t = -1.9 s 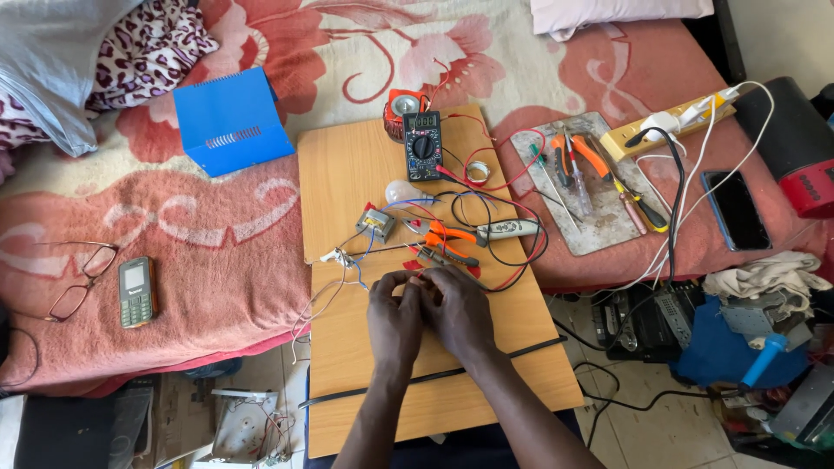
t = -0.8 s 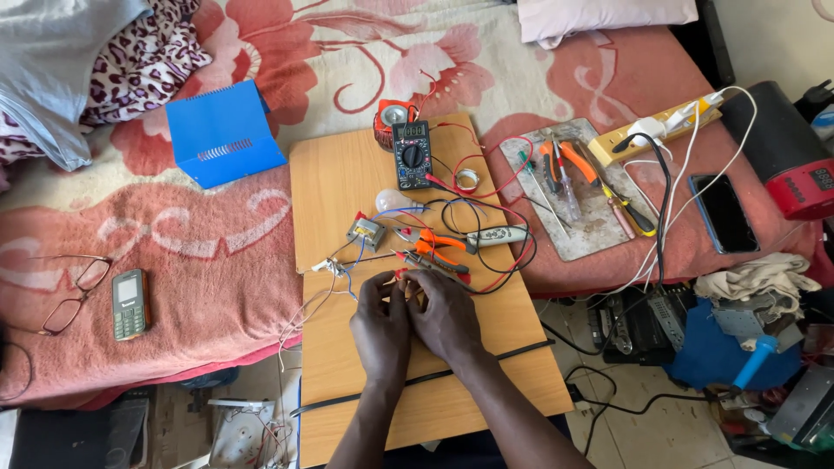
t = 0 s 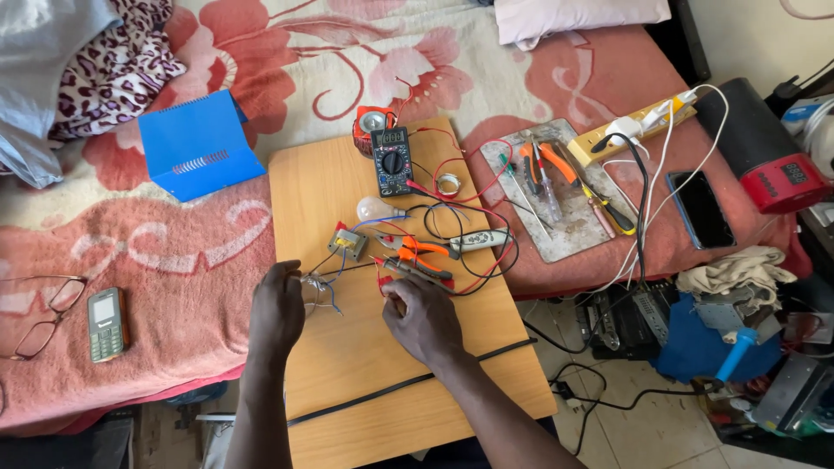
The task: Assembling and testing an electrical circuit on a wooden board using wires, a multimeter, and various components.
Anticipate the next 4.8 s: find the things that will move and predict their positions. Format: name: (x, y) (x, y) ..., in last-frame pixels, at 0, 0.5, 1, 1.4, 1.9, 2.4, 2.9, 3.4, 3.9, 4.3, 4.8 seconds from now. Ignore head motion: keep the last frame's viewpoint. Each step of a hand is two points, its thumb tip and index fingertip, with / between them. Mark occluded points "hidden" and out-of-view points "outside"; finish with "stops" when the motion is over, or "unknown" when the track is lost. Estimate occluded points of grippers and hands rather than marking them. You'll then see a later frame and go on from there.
black power cord: (410, 382) (410, 382) (410, 382) (410, 382) (410, 382) (410, 382) (405, 383) (400, 385) (394, 385) (391, 387) (391, 393)
thin pale wires with white connector: (313, 283) (312, 281) (346, 290) (358, 291) (364, 291) (358, 292) (371, 274) (356, 303) (348, 305) (345, 300) (355, 282)
pair of multimeter test probes: (405, 271) (408, 272) (406, 269) (385, 278) (390, 266) (392, 264) (396, 280) (410, 279) (412, 279) (413, 278) (422, 268)
left hand: (297, 279)/(301, 264) (309, 312)/(304, 306) (347, 282)/(342, 281) (352, 281)/(348, 282) (358, 300)/(353, 298) (339, 293)/(336, 299) (373, 267)/(366, 275) (364, 281)/(361, 285) (303, 318)/(310, 307) (290, 315)/(277, 323) (311, 309)/(274, 339)
right hand: (389, 301)/(385, 293) (389, 301)/(385, 293) (394, 298)/(394, 289) (363, 303)/(376, 302) (375, 287)/(384, 284) (384, 281)/(380, 266) (357, 303)/(372, 298) (354, 310)/(355, 307) (358, 306)/(360, 298) (358, 298)/(371, 299) (386, 275)/(388, 271)

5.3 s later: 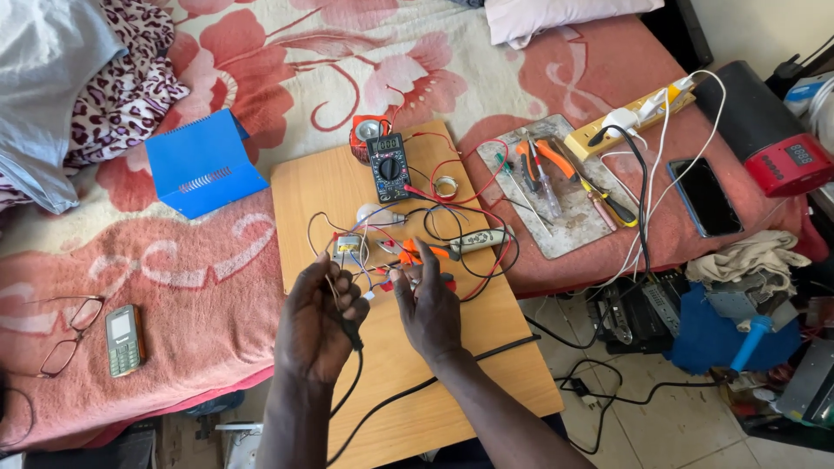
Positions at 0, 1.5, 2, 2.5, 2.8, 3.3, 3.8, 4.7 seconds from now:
thin pale wires with white connector: (362, 267) (384, 281) (368, 283) stops
left hand: (328, 257)/(338, 271) (352, 289)/(351, 284) (362, 287)/(361, 285) (363, 289)/(364, 283) (363, 291)/(366, 286) (367, 286)/(370, 290) stops
right hand: (397, 271)/(418, 240) (450, 254)/(441, 251) (372, 282)/(371, 279) (386, 282)/(379, 291) (378, 286)/(377, 290) (376, 291)/(376, 293) (377, 297)/(379, 295) (378, 299)/(380, 296)

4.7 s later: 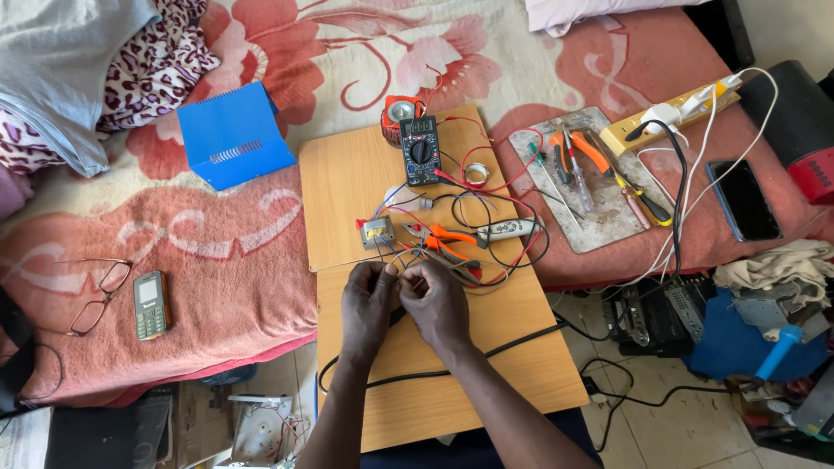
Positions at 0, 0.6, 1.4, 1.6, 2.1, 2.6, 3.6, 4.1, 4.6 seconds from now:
thin pale wires with white connector: (399, 267) (400, 264) (415, 260) (423, 262) (422, 264) (420, 265) (413, 266) (416, 272) (414, 273)
pair of multimeter test probes: (447, 264) (446, 262) (429, 252) (427, 253) (422, 253) (424, 252) (429, 255) (428, 254) (423, 253)
left hand: (391, 265)/(392, 273) (401, 258)/(401, 269) (398, 267)/(400, 255) (414, 262)/(410, 248) (411, 273)/(418, 261) (419, 266)/(418, 263) (406, 263)/(403, 261) (408, 271)/(408, 259) (397, 267)/(398, 255)
right hand: (403, 281)/(406, 277) (408, 277)/(413, 271) (441, 264)/(444, 251) (444, 258)/(448, 242) (433, 267)/(430, 248) (438, 261)/(433, 245) (420, 262)/(424, 264) (421, 262)/(422, 266) (435, 260)/(428, 250)

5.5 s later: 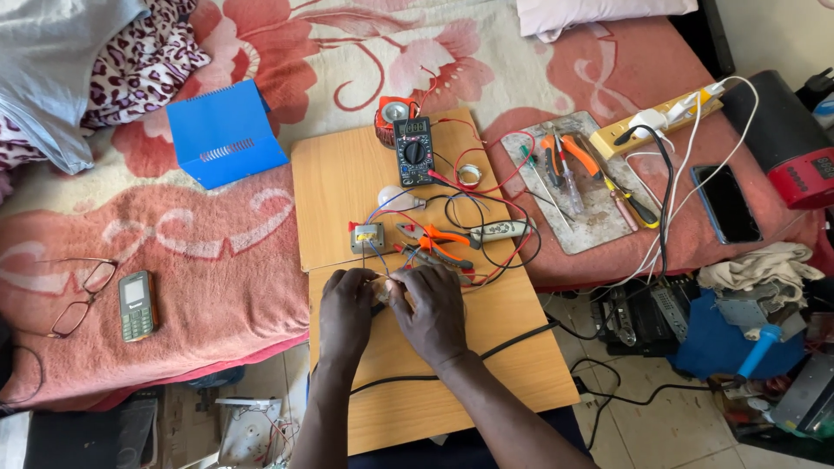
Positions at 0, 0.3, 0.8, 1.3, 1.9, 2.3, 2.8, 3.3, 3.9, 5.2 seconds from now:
thin pale wires with white connector: (382, 289) (386, 286) (384, 282) (389, 287) (388, 287) (388, 288) (390, 287) (387, 287) (398, 293) (393, 293)
left hand: (371, 282)/(373, 277) (382, 277)/(387, 275) (378, 272)/(381, 275) (386, 279)/(387, 281) (390, 288)/(389, 284) (388, 287)/(387, 283) (390, 286)/(387, 285) (389, 284)/(387, 279) stops

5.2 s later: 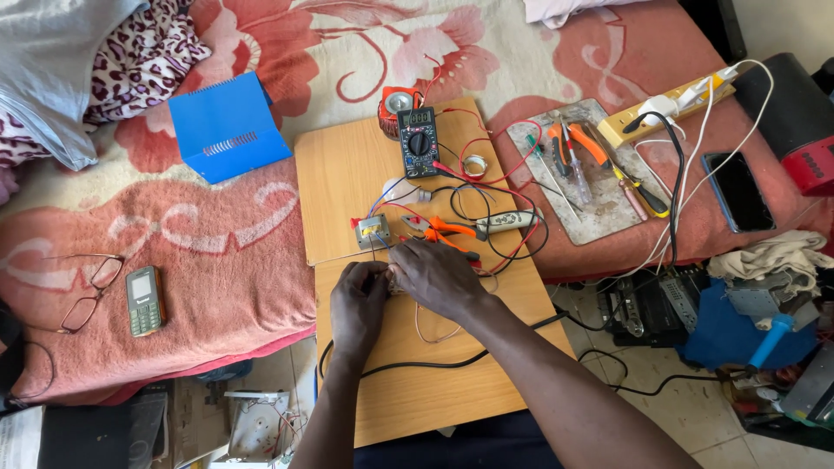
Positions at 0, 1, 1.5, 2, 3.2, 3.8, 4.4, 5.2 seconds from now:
black power cord: (409, 365) (409, 362) (411, 361) (408, 363) (396, 342) stops
pair of multimeter test probes: hidden hidden (438, 253) (426, 247) (422, 265) (455, 268) (474, 227) (475, 226)
thin red wire: hidden hidden hidden hidden (404, 210) (404, 210) (397, 205) (396, 183)
left hand: (389, 272)/(387, 269) (386, 272)/(386, 267) (386, 271)/(384, 273) (372, 270)/(370, 261) (348, 267)/(348, 257) (349, 258)/(345, 251) (383, 210)/(374, 190) (363, 198)/(357, 206)
right hand: (392, 266)/(401, 263) (404, 258)/(400, 266) (389, 261)/(397, 266) (447, 243)/(447, 239) (447, 269)/(448, 261) (481, 281)/(487, 273) (491, 246)/(494, 236) (491, 254)/(494, 246)

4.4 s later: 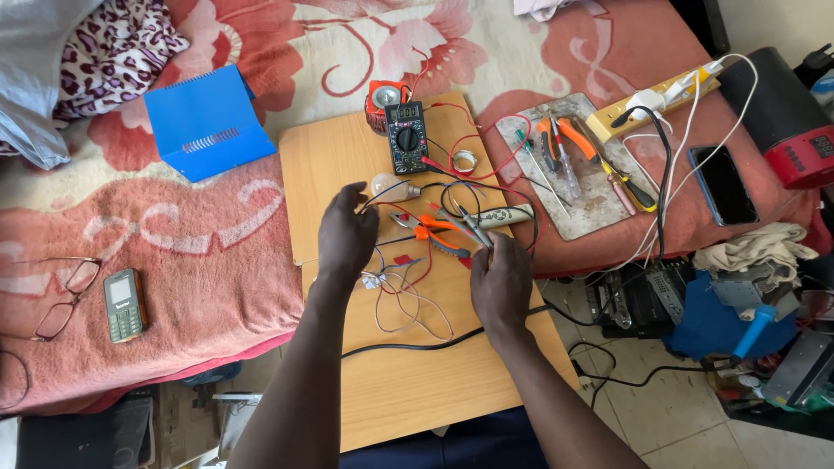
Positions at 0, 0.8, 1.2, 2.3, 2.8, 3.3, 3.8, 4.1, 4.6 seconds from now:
pair of multimeter test probes: (468, 228) (469, 227) (471, 227) (457, 235) (456, 233) (448, 239) stops
thin red wire: (388, 205) (388, 183) (387, 162) (381, 159) (329, 131) (282, 106) (293, 116) (334, 153) (364, 198)
left hand: (374, 210)/(365, 189) (353, 199)/(348, 206) (361, 167)/(361, 168) (361, 187)/(351, 171) (331, 136)/(329, 137) (263, 112)/(292, 120) (277, 123)/(297, 121) (318, 168)/(337, 158) (355, 200)/(364, 203)
right hand: (485, 245)/(487, 235) (485, 253)/(488, 245) (476, 244)/(487, 243) (471, 242)/(478, 248) (472, 243)/(479, 248) (481, 217)/(488, 216) (446, 136)/(452, 134) (415, 158)/(414, 149) (389, 205)/(389, 194)

